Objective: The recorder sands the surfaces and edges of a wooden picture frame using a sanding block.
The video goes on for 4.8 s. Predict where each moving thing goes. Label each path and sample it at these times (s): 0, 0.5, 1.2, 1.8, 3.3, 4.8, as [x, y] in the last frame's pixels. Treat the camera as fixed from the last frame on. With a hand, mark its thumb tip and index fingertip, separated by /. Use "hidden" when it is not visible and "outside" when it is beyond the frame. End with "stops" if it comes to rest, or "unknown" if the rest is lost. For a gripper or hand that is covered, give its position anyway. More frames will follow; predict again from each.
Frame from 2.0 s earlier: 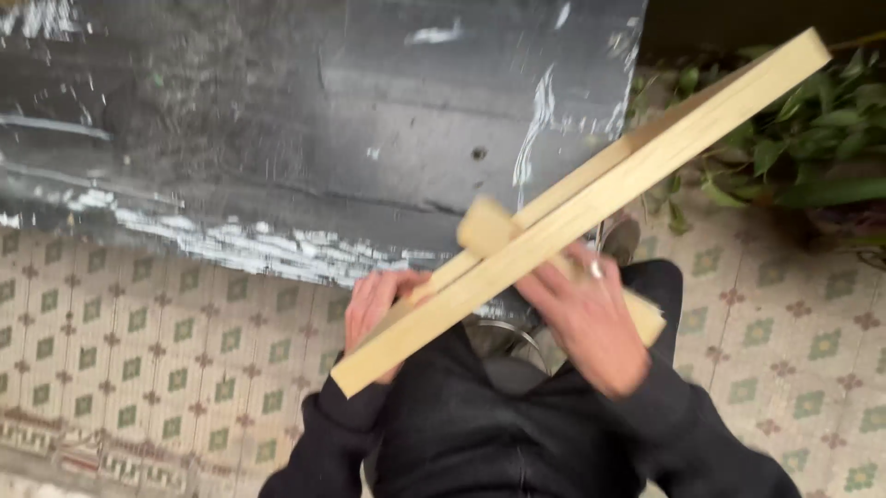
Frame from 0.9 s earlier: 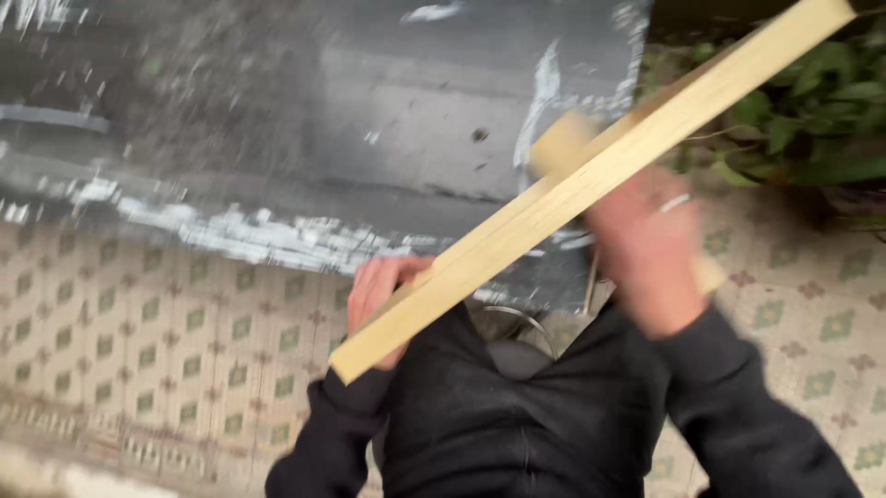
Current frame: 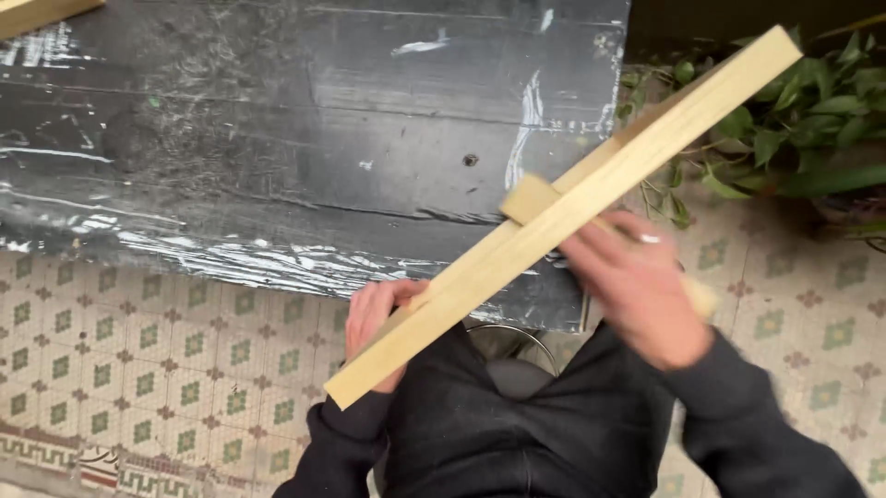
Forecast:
light wooden picture frame: [556, 224] [534, 208] [458, 159] [455, 157] [458, 164] [454, 178]
wooden sanding block: [609, 249] [650, 217] [635, 190] [623, 198] [539, 253] [552, 292]
left hand: [430, 308]/[416, 288] [420, 322]/[409, 293] [410, 311]/[405, 298] [409, 312]/[403, 300] [410, 306]/[402, 293] [415, 311]/[393, 291]
right hand: [616, 251]/[581, 219] [629, 237]/[610, 193] [597, 216]/[577, 183] [601, 229]/[568, 194] [546, 278]/[501, 241] [528, 309]/[498, 275]

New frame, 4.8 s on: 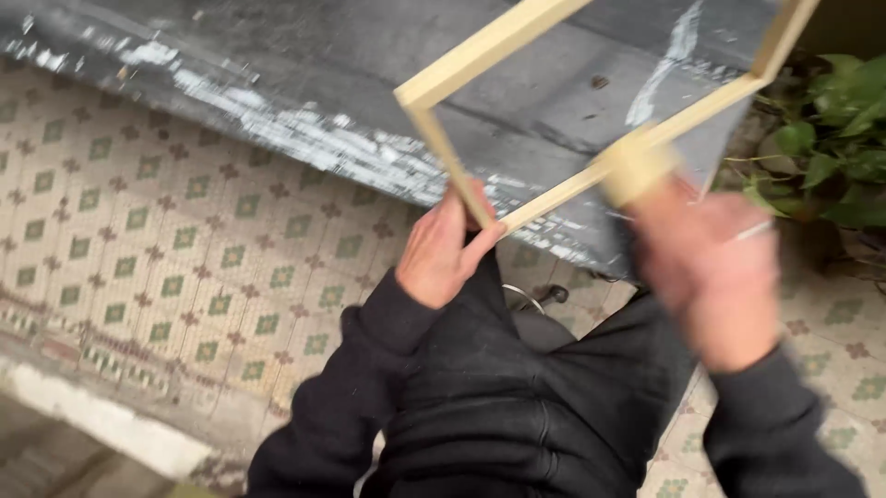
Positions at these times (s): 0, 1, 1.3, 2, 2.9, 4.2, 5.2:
light wooden picture frame: [595, 83] [589, 89] [573, 83] [570, 75] [575, 77] [593, 85] [585, 75]
wooden sanding block: [678, 228] [607, 213] [587, 219] [555, 243] [545, 247] [796, 299] [784, 206]
left hand: [500, 225]/[481, 198] [495, 211]/[480, 153] [491, 211]/[473, 151] [493, 210]/[476, 172] [493, 208]/[480, 174] [490, 229]/[467, 168] [477, 228]/[463, 209]
right hand: [637, 244]/[620, 200] [573, 262]/[552, 206] [559, 261]/[549, 216] [532, 268]/[529, 228] [538, 267]/[533, 229] [786, 314]/[820, 268] [729, 224]/[758, 168]

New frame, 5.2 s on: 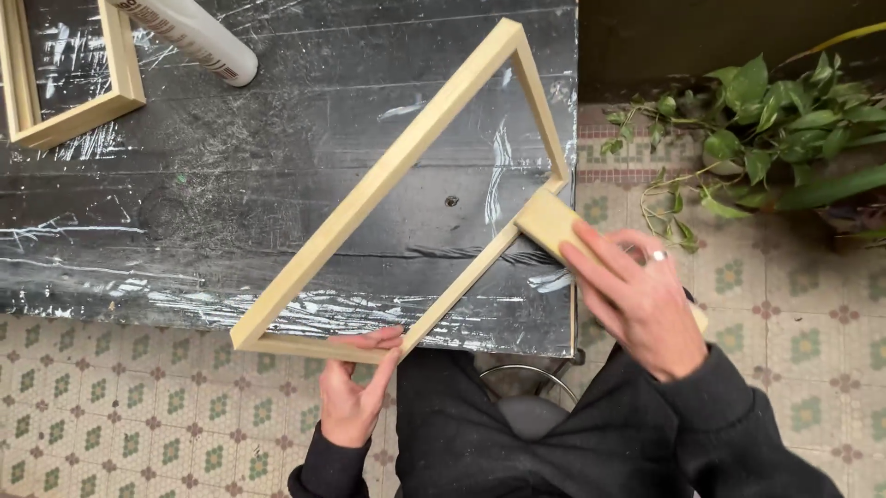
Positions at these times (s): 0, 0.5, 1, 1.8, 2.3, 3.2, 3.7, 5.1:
light wooden picture frame: [436, 208] [427, 223] [423, 234] [418, 232] [416, 219] [456, 376] [539, 250] [560, 275]
wooden sanding block: [609, 266] [602, 233] [579, 251] [582, 230] [564, 263] [518, 324] stops
left hand: [391, 355]/[373, 343] [404, 348]/[375, 340] [401, 351]/[374, 346] [400, 353]/[371, 347] [390, 355]/[363, 340] [424, 423]/[283, 333] [432, 348]/[406, 320] [438, 356]/[415, 331]
right hand: [582, 290]/[569, 244] [569, 260]/[550, 214] [564, 273]/[536, 228] [566, 256]/[545, 216] [550, 286]/[521, 248] [499, 346]/[481, 313] [507, 346]/[488, 316] [506, 367]/[489, 337]

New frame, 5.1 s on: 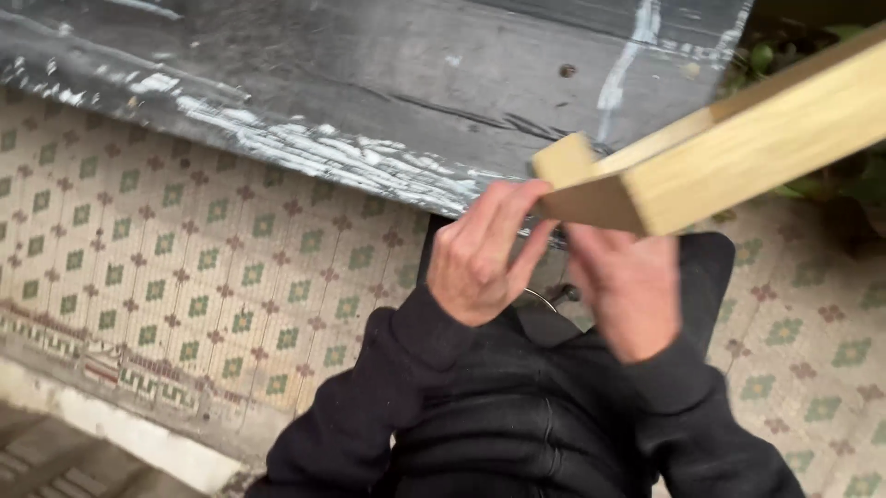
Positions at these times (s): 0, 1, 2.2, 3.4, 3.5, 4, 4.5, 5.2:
light wooden picture frame: [748, 155] [756, 120] [766, 121] [734, 150] [745, 147] [711, 122] [702, 150] [702, 145]
wooden sanding block: [602, 221] [606, 218] [675, 240] [688, 193] [646, 219] [725, 188] [728, 201] [685, 208]
left hand: [538, 227]/[533, 189] [536, 226]/[536, 186] [533, 223]/[535, 182] [534, 252]/[536, 213] [548, 233]/[550, 192] [546, 215]/[539, 185] [557, 218]/[555, 182] [560, 213]/[559, 180]
right hand: [576, 264]/[570, 229] [585, 267]/[577, 229] [620, 263]/[609, 211] [643, 229]/[648, 203] [618, 230]/[625, 203] [668, 212]/[663, 160] [689, 225]/[661, 179] [678, 213]/[663, 174]

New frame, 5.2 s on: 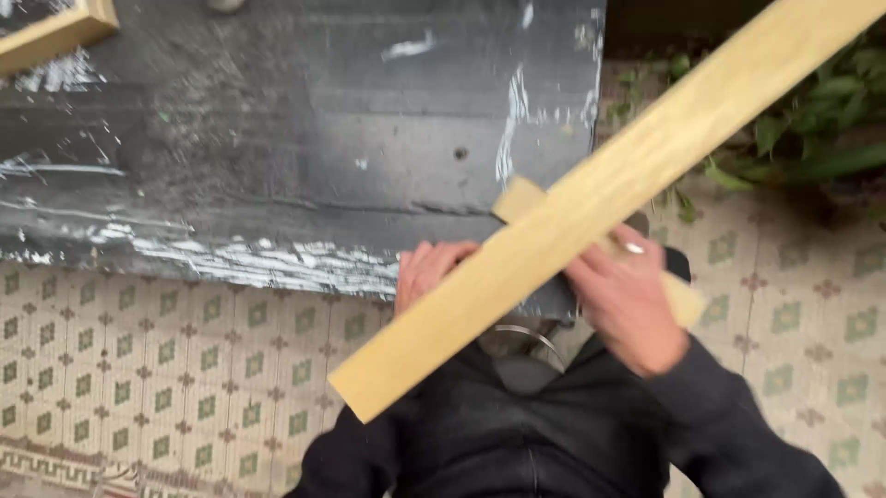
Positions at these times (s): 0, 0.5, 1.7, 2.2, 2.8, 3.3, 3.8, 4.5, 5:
light wooden picture frame: [595, 196] [597, 206] [389, 104] [391, 98] [391, 106] [394, 101] [389, 99] [421, 125] [451, 142]
wooden sanding block: [599, 253] [592, 252] [614, 206] [631, 206] [613, 205] [627, 216] [572, 256] [555, 279] [540, 246]
left hand: [489, 279]/[479, 250] [488, 281]/[479, 246] [446, 268]/[437, 260] [446, 263]/[436, 255] [447, 270]/[437, 262] [447, 264]/[436, 257] [449, 262]/[439, 239] [443, 259]/[427, 240] [445, 264]/[431, 245]
right hand: [597, 258]/[571, 227] [592, 270]/[566, 245] [583, 239]/[553, 200] [590, 230]/[563, 192] [573, 229]/[544, 197] [597, 237]/[573, 197] [568, 270]/[537, 238] [560, 285]/[521, 251] [543, 291]/[511, 249]

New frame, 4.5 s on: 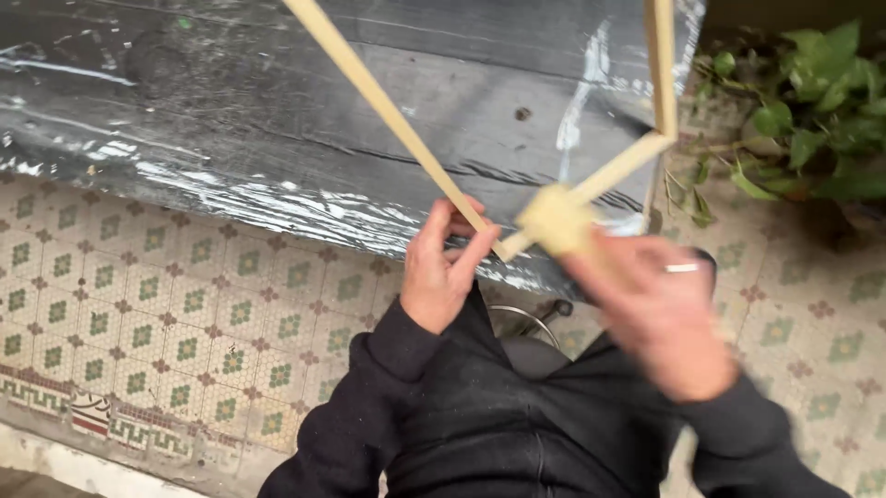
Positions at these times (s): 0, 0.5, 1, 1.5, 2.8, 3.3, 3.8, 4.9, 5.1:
light wooden picture frame: [498, 76] [531, 100] [544, 98] [538, 90] [543, 93] [531, 84] [464, 74] [655, 186] [639, 190]
wooden sanding block: [616, 270] [607, 232] [633, 216] [597, 264] [588, 265] [607, 248] [720, 330] [571, 242] [548, 279]
left hand: [495, 231]/[480, 208] [499, 237]/[484, 214] [501, 235]/[486, 200] [499, 234]/[484, 199] [503, 235]/[488, 199] [505, 236]/[491, 198] [502, 246]/[484, 207] [488, 301]/[472, 253] [483, 285]/[472, 253]
right hand: [617, 276]/[584, 234] [598, 280]/[576, 230] [603, 265]/[608, 230] [589, 290]/[566, 245] [569, 298]/[557, 251] [592, 287]/[578, 233] [702, 349]/[732, 318] [553, 273]/[540, 227] [552, 314]/[528, 271]

